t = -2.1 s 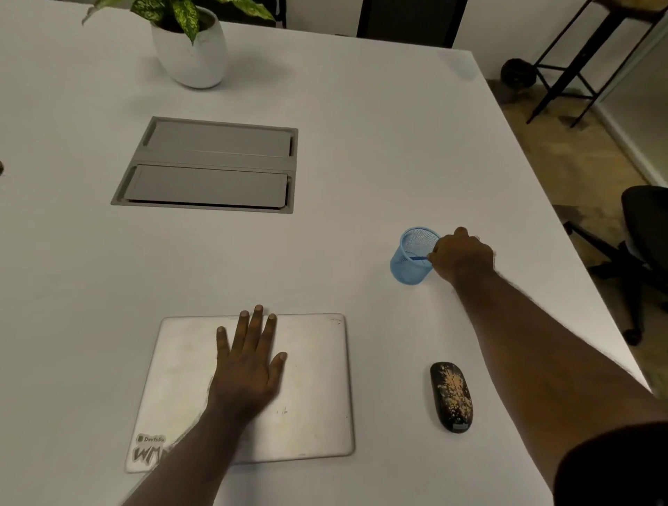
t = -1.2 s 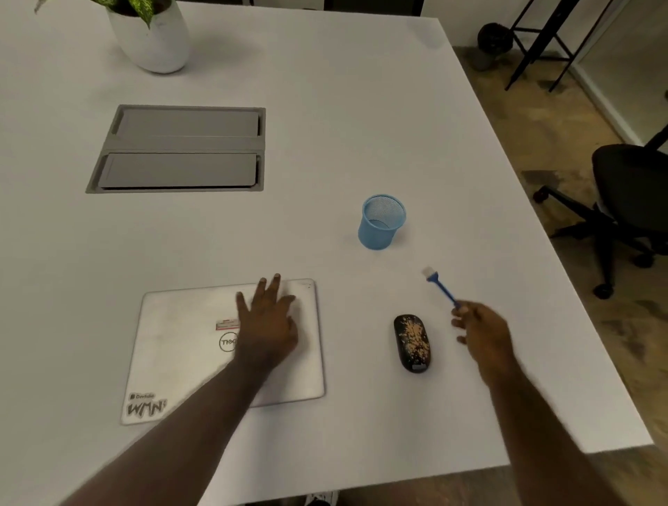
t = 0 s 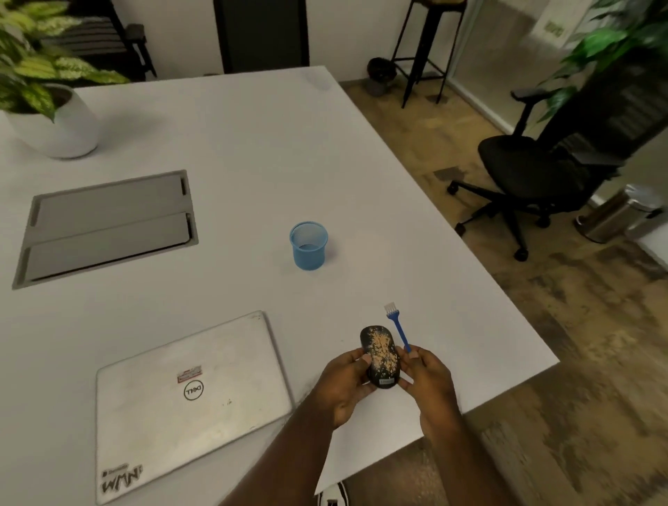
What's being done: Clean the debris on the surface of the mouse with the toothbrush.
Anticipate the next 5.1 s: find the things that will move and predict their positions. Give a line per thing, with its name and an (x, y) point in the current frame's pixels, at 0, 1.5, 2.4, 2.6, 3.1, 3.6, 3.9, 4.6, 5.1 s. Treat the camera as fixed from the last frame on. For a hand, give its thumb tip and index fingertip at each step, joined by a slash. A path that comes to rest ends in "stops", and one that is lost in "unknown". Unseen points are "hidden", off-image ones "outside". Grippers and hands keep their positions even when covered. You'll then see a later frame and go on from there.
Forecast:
small blue toothbrush with white bristles: (400, 330) outside outside outside outside outside outside outside outside
black computer mouse: (380, 356) outside outside outside outside outside outside outside outside
left hand: (368, 361)/(376, 355) outside outside outside outside outside outside outside outside
right hand: (411, 354)/(400, 347) outside outside outside outside outside outside outside outside

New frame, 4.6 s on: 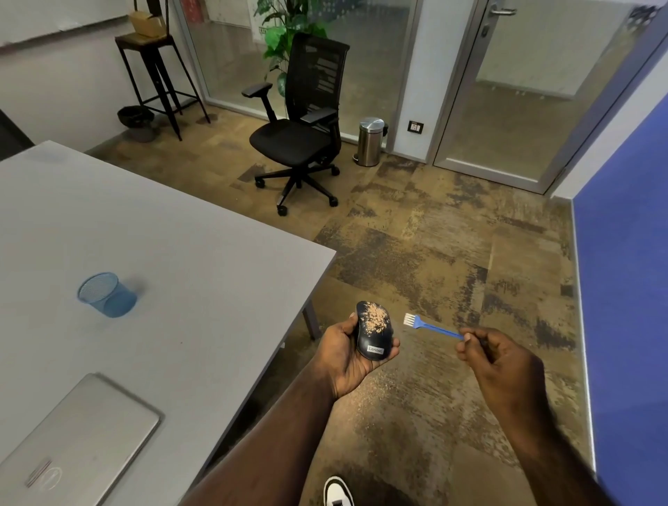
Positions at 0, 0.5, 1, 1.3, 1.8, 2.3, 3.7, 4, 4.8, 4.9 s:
small blue toothbrush with white bristles: (435, 329) (404, 342) (424, 320) (422, 321) (416, 335) (428, 319) (416, 309) (415, 313) (417, 301) (405, 309)
right hand: (464, 341)/(458, 330) (436, 346)/(427, 339) (452, 328)/(446, 321) (450, 328)/(445, 319) (450, 335)/(443, 328) (461, 324)/(454, 314) (442, 313)/(438, 303) (440, 313)/(435, 306) (440, 298)/(435, 294) (433, 302)/(425, 301)

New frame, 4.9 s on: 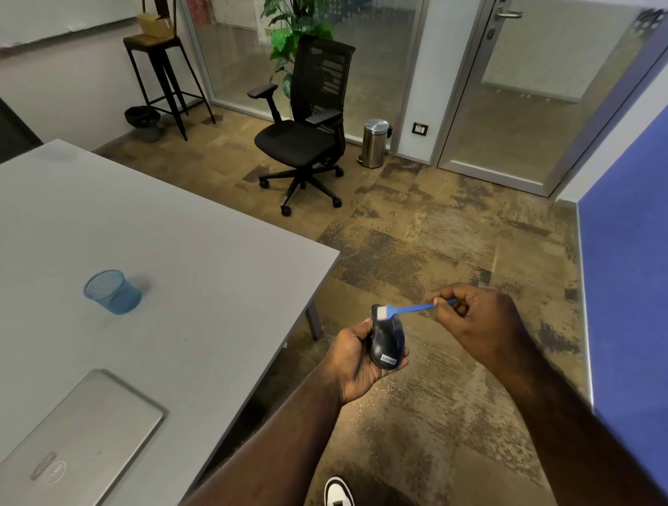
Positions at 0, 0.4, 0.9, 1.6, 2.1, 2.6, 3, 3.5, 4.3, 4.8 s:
small blue toothbrush with white bristles: (409, 309) (400, 325) (404, 313) (429, 301) (412, 308) (415, 301) (409, 317) (408, 307) (409, 316) (423, 304)
black computer mouse: (387, 337) (384, 337) (385, 339) (385, 341) (385, 340) (382, 341) (382, 340) (383, 340) (374, 335) (373, 335)
left hand: (371, 321)/(397, 331) (369, 321)/(397, 331) (370, 323)/(397, 331) (370, 326)/(395, 331) (369, 323)/(398, 331) (365, 325)/(394, 333) (366, 328)/(394, 331) (368, 327)/(396, 333) (359, 326)/(394, 328) (358, 326)/(393, 326)
right hand: (437, 302)/(429, 302) (423, 310)/(418, 311) (425, 302)/(418, 301) (449, 292)/(441, 289) (437, 300)/(430, 301) (437, 293)/(429, 293) (430, 304)/(422, 306) (433, 297)/(425, 298) (440, 303)/(431, 305) (451, 294)/(443, 294)

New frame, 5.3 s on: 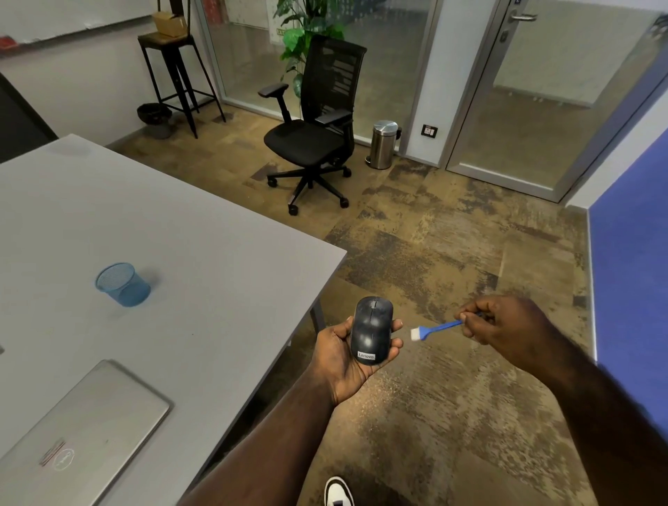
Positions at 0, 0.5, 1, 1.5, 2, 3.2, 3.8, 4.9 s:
small blue toothbrush with white bristles: (439, 328) (421, 307) (402, 334) (411, 300) (407, 298) (409, 308) (391, 330) (409, 310)
black computer mouse: (372, 330) (369, 330) (361, 328) (358, 325) (361, 323) (371, 330) (371, 329) (368, 324)
right hand: (463, 313)/(454, 314) (453, 302)/(443, 301) (436, 324)/(424, 321) (444, 297)/(431, 286) (436, 296)/(424, 295) (441, 297)/(429, 298) (422, 313)/(409, 311) (445, 309)/(431, 302)

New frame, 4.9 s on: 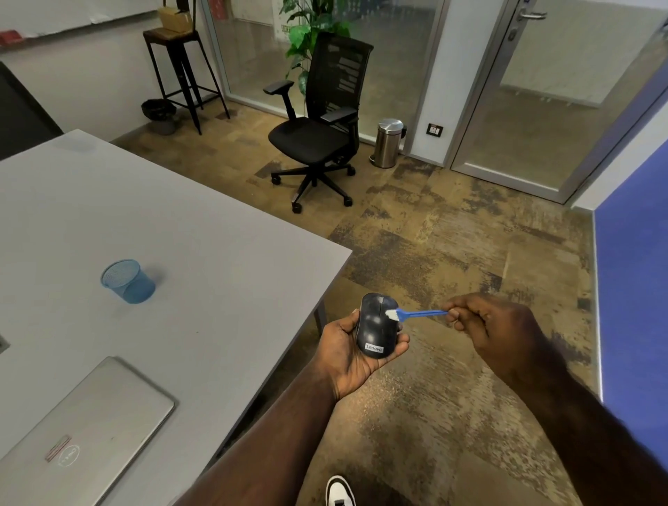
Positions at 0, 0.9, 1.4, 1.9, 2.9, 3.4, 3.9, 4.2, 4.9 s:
right hand: (456, 313)/(442, 305) (443, 304)/(431, 300) (439, 300)/(429, 303) (441, 293)/(427, 293) (444, 296)/(431, 296) (450, 295)/(439, 294) (454, 301)/(441, 299) (458, 298)/(445, 295) (455, 295)/(443, 290)

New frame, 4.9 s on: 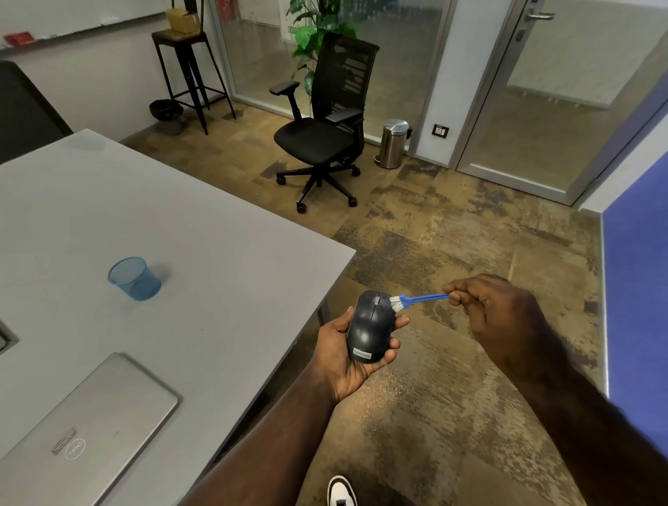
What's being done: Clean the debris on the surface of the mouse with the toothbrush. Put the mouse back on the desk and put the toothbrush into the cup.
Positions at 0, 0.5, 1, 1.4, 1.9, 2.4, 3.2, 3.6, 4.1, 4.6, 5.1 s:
small blue toothbrush with white bristles: (422, 299) (418, 303) (403, 303) (397, 308) (399, 303) (406, 294) (400, 327) (397, 327) (382, 290) (375, 260) (237, 289)
black computer mouse: (371, 327) (370, 327) (376, 327) (375, 328) (375, 330) (378, 334) (372, 324) (362, 327) (350, 324) (308, 318) (215, 332)
left hand: (359, 310)/(399, 314) (357, 310)/(398, 314) (363, 309)/(400, 318) (364, 309)/(393, 317) (366, 312)/(389, 311) (369, 317)/(386, 312) (359, 306)/(392, 311) (349, 312)/(389, 314) (335, 309)/(375, 309) (293, 300)/(328, 302) (195, 327)/(208, 324)
right hand: (458, 294)/(446, 289) (459, 297)/(444, 292) (431, 305)/(420, 298) (430, 302)/(419, 297) (431, 304)/(419, 297) (437, 292)/(423, 288) (435, 319)/(423, 315) (431, 315)/(419, 311) (415, 284)/(404, 280) (404, 258)/(397, 251) (253, 301)/(245, 306)

